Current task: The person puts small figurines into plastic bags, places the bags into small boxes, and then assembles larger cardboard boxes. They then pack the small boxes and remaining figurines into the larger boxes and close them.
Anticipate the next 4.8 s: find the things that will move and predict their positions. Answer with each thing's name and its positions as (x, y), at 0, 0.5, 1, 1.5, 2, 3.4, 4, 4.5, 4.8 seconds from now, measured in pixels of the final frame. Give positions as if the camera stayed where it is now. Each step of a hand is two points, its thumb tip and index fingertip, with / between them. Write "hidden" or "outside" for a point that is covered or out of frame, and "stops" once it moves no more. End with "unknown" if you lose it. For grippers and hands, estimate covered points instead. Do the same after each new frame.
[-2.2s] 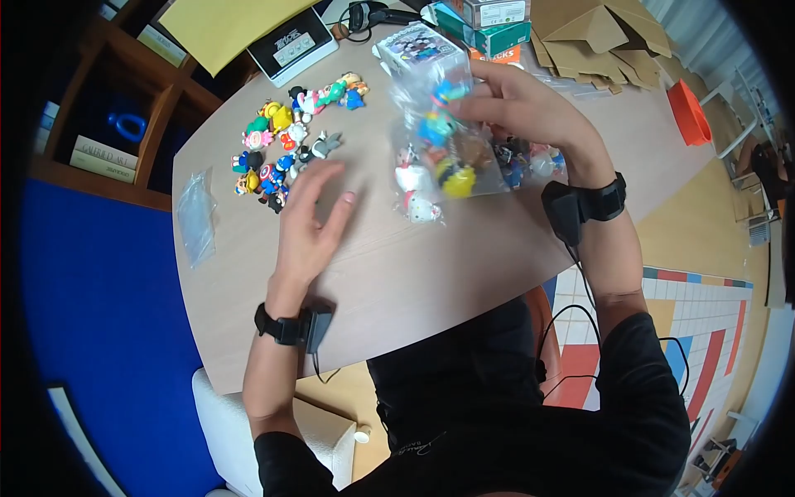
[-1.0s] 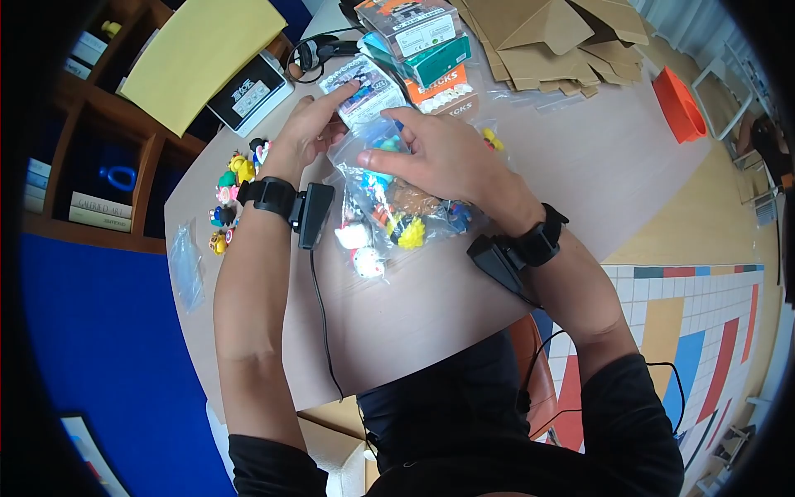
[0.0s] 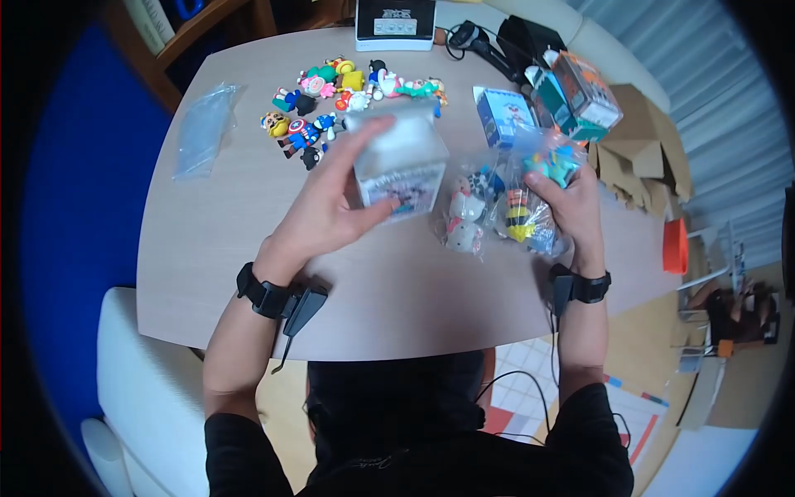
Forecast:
gray BRICKS box: (400, 171) (416, 213) (411, 215) (412, 211) (410, 207) stops
plastic bag with yellow bee and teal figurines: (534, 193) (420, 110) (451, 143) (415, 178) (409, 188) (412, 177) hidden hidden hidden
left hand: (388, 203)/(388, 117) (389, 233)/(379, 166) (399, 237)/(373, 177) (394, 229)/(363, 168) (396, 226)/(365, 162) (387, 214)/(381, 175) (385, 213)/(361, 148) (384, 211)/(386, 157) (376, 207)/(394, 187)
right hand: (528, 176)/(539, 144) (426, 125)/(448, 67) (461, 157)/(456, 101) (447, 185)/(434, 142) (439, 177)/(432, 166) (448, 158)/(428, 115) (449, 180)/(431, 158) (451, 182)/(444, 172) (449, 204)/(444, 190)

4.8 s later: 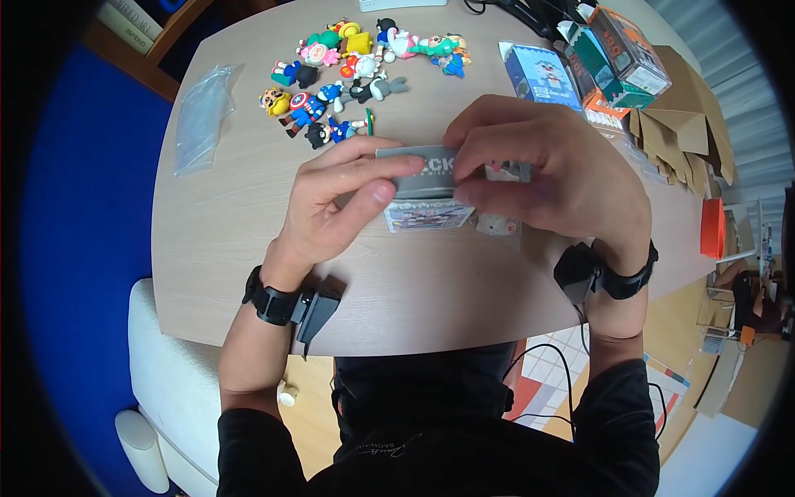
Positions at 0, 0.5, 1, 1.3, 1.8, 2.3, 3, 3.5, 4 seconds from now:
gray BRICKS box: (426, 191) (427, 203) (435, 106) (439, 110) (438, 98) stops
blue YNP box: (540, 76) (540, 76) (540, 76) (540, 76) (534, 75) (538, 74) (543, 50) (366, 178) (406, 217)
plastic bag with Hello Kitty figurines: (499, 221) (499, 221) (499, 221) (499, 221) (499, 221) (499, 221) (499, 221) (499, 221) (496, 185)
left hand: (391, 196)/(412, 169) (396, 210)/(421, 193) (374, 152)/(364, 100) (378, 150)/(374, 109) (381, 155)/(385, 130) (394, 144)/(369, 92) (378, 205)/(332, 77) (324, 210)/(262, 114) (357, 243)/(394, 183)
right hand: (481, 191)/(474, 175) (466, 225)/(473, 197) (458, 117)/(466, 89) (477, 106)/(470, 76) (535, 90)/(551, 64) (530, 106)/(546, 77) (548, 137)/outside (522, 140)/(550, 120) (530, 137)/(538, 142)

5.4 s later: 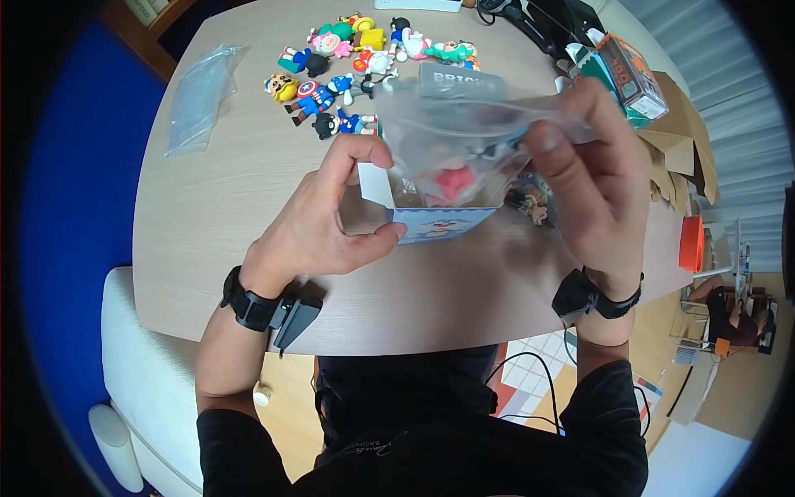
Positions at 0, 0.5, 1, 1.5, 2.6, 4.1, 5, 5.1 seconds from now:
blue YNP box: (437, 215) (435, 204) (437, 210) (442, 214) (436, 211) (459, 211) (458, 195) (473, 179)
plastic bag with Hello Kitty figurines: (457, 149) (434, 185) (436, 193) (433, 198) (452, 200) hidden hidden hidden
left hand: (394, 229)/(388, 161) (389, 229)/(384, 156) (397, 234)/(391, 154) (400, 241)/(396, 152) (398, 204)/(418, 180) (413, 227)/(437, 176) (416, 212)/(446, 176) (428, 196)/(455, 161)
right hand: (532, 130)/(531, 133) (485, 191)/(477, 174) (459, 186)/(464, 146) (459, 185)/(465, 178) (524, 163)/(519, 162) (496, 232)/(486, 204) (501, 219)/(489, 155) (510, 198)/(499, 117)

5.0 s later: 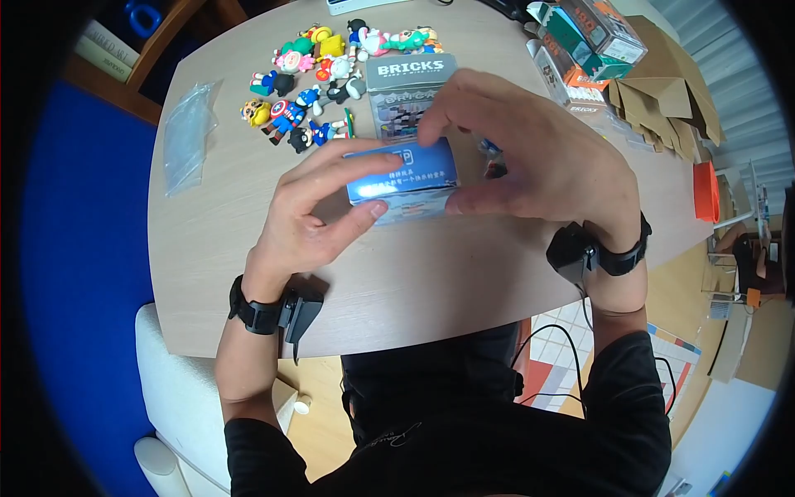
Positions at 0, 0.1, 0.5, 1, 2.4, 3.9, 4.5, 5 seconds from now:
gray BRICKS box: (407, 94) (407, 94) (407, 94) (431, 60) (423, 33) stops
blue YNP box: (402, 184) (414, 164) (430, 116) (442, 117) (433, 80) stops
orange BRICKS box: hidden hidden hidden hidden (602, 21) (401, 174) (403, 206) (424, 201)
plastic bag with blue rabbit and other figurines: hidden hidden hidden hidden (527, 151) (520, 157) (559, 138) (483, 127)
left hand: (380, 207)/(397, 167) (387, 189)/(403, 150) (409, 133)/(392, 65) (435, 154)/(435, 73) (404, 73)/(366, 4) (392, 225)/(366, 150) (405, 242)/(373, 180) (412, 242)/(388, 178)
right hand: (467, 197)/(433, 136) (474, 175)/(431, 96) (451, 128)/(435, 60) (458, 141)/(430, 42) (596, 32)/(625, 16) (532, 106)/(534, 104) (629, 24)/(610, 35) (575, 33)/(562, 35)

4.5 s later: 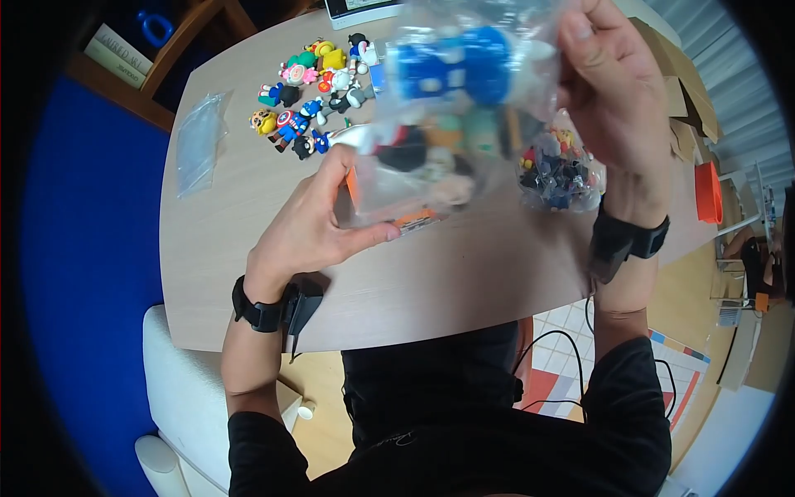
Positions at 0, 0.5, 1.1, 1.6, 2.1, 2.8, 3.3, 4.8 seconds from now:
orange BRICKS box: (391, 205) (412, 200) (412, 205) (416, 210) (414, 200) (412, 190) stops
plastic bag with blue rabbit and other figurines: (453, 112) (406, 115) (396, 185) (398, 185) (406, 178) (405, 190) (402, 183) hidden
left hand: (394, 238)/(364, 181) (400, 238)/(376, 178) (393, 236)/(367, 163) (385, 187)/(371, 176) (377, 171)/(373, 159) (325, 186)/(358, 183) (383, 187)/(390, 136) (371, 231)/(405, 196)
right hand: (577, 14)/(565, 29) (529, 32)/(520, 36) (451, 176)/(428, 138) (431, 171)/(435, 158) (433, 165)/(441, 159) (495, 169)/(495, 150) (468, 181)/(473, 154) (460, 207)/(453, 184)

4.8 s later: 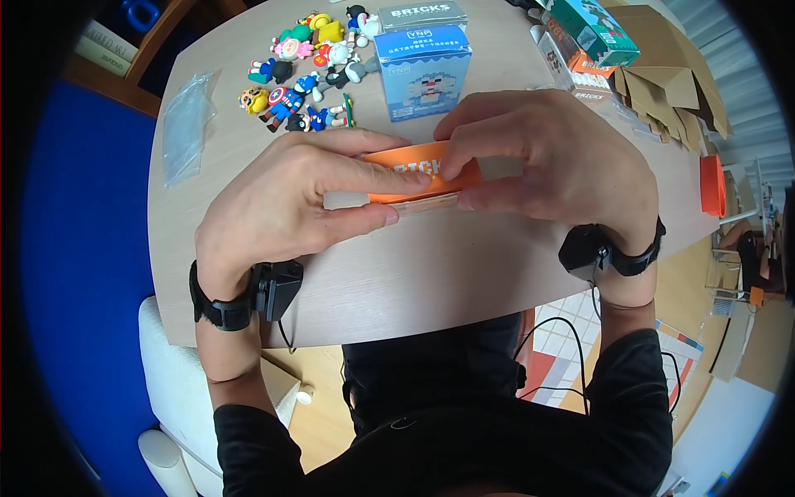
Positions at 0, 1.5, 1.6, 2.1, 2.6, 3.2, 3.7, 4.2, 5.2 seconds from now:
gray BRICKS box: (421, 16) (463, 7) (470, 1) outside stops
blue YNP box: (424, 72) (469, 32) (476, 26) (485, 20) stops
orange BRICKS box: (420, 176) (480, 80) (487, 75) (494, 72) stops
green box with tree picture: (593, 31) (593, 31) (593, 31) (593, 31) (587, 23) (426, 39) (367, 116) (392, 140) (398, 144)
plastic bag with red, yellow and blue figurines: hidden (558, 148) (558, 148) (558, 148) (558, 148) (558, 148) (558, 148) (566, 143) (582, 134)
left hand: (378, 220)/(417, 181) (485, 123)/(445, 23) (489, 112)/(439, 21) (478, 112)/(424, 24) (357, 135)/(358, 101) (350, 178)/(263, 54) (343, 151)/(311, 90) (371, 182)/(335, 91) (375, 186)/(344, 93)
right hand: (478, 194)/(471, 168) (515, 108)/(507, 12) (524, 100)/(521, 7) (556, 95)/(558, 25) (593, 23)/outside (481, 115)/outside (498, 78)/(525, 23) (555, 94)/(566, 113) (639, 101)/(632, 78)

